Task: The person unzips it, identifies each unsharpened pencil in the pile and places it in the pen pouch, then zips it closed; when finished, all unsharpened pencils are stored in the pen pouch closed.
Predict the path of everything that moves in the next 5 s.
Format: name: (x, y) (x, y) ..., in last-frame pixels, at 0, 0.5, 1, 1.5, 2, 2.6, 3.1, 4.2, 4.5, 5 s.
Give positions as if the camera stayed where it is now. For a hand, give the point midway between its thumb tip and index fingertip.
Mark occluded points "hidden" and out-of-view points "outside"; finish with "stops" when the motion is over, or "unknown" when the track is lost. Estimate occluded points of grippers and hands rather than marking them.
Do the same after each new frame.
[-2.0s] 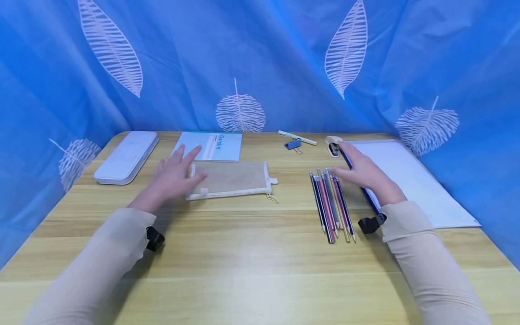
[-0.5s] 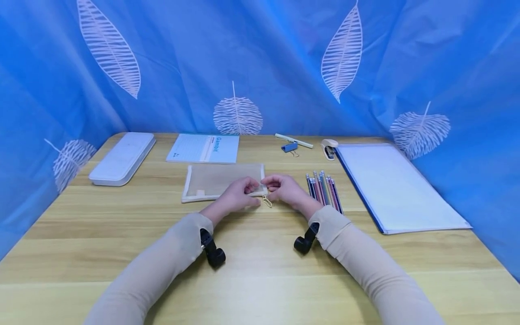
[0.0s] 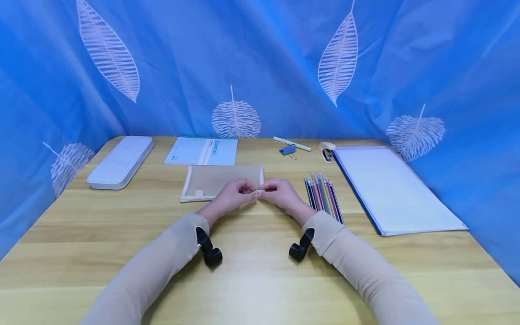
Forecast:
left hand: (257, 195) (256, 192) (250, 188) (236, 189) (210, 191) (166, 192) (174, 196) (208, 190) (207, 189) (207, 185)
right hand: (258, 193) (258, 192) (260, 192) (262, 193) (261, 192) (262, 192) (262, 193) (262, 192) (263, 192) (312, 185)

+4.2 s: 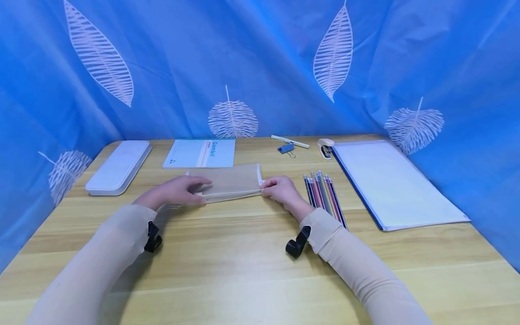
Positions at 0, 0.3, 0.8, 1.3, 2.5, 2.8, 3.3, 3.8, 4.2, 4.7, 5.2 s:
beige mesh zipper pen pouch: (223, 182) (222, 184) (225, 184) (225, 183) (225, 183) (225, 183) (227, 183) (230, 183) (234, 183) (235, 182) (240, 180)
yellow unsharpened pencil: (327, 195) (327, 195) (327, 195) (327, 195) (341, 203) (340, 200) (339, 191) (311, 180) (287, 177) (260, 182) (248, 182)
left hand: (207, 192) (205, 191) (205, 187) (204, 187) (202, 188) (203, 189) (204, 185) (209, 186) (212, 189) (215, 188) (222, 184)
right hand: (261, 192) (261, 192) (311, 183) (330, 194) (333, 194) (337, 193) (341, 183) (311, 177) (281, 177) (255, 181) (240, 185)

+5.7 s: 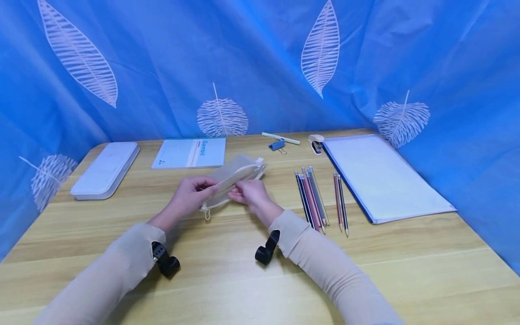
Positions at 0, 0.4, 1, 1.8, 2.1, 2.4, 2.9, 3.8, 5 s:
yellow unsharpened pencil: (320, 197) (320, 197) (320, 197) (319, 196) (322, 196) (322, 196) (324, 190) (275, 186) (238, 188)
right hand: (233, 183) (246, 178) (305, 175) (319, 189) (321, 189) (323, 188) (325, 181) (283, 177) (243, 186)

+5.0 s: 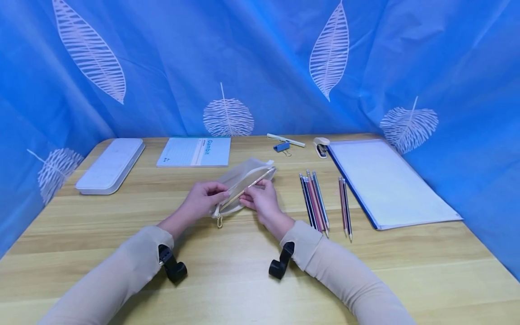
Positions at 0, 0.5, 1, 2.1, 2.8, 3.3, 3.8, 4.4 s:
yellow unsharpened pencil: hidden hidden hidden (317, 205) (318, 202) (317, 197) (320, 195) (321, 193)
right hand: (248, 186) (246, 190) (254, 192) (312, 190) (317, 196) (316, 195) (322, 192) (322, 192)

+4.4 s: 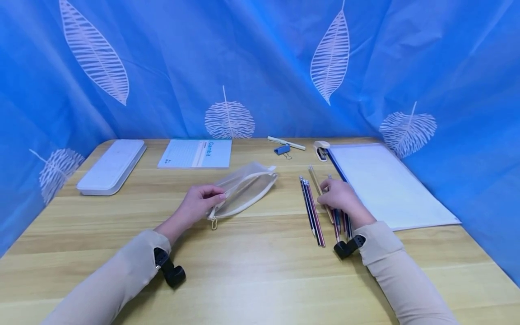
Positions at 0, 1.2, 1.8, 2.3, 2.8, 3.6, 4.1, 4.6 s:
yellow unsharpened pencil: (322, 195) (278, 198) (265, 207) (257, 194) (249, 196) hidden hidden hidden
left hand: (224, 196) (228, 194) (230, 196) (240, 199) (243, 200) (231, 191) stops
right hand: (323, 194) (275, 202) (262, 213) (253, 196) (246, 195) (303, 184) (313, 202) (315, 202)

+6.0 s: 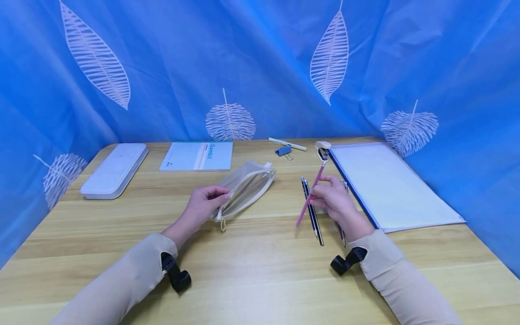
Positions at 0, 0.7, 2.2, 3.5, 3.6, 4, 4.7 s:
red unsharpened pencil: (311, 194) (273, 181) (252, 190) (244, 197) stops
left hand: (229, 195) (235, 194) (240, 193) (232, 196) stops
right hand: (316, 186) (280, 176) (252, 187) (314, 202) (314, 202) (315, 200) (319, 197)

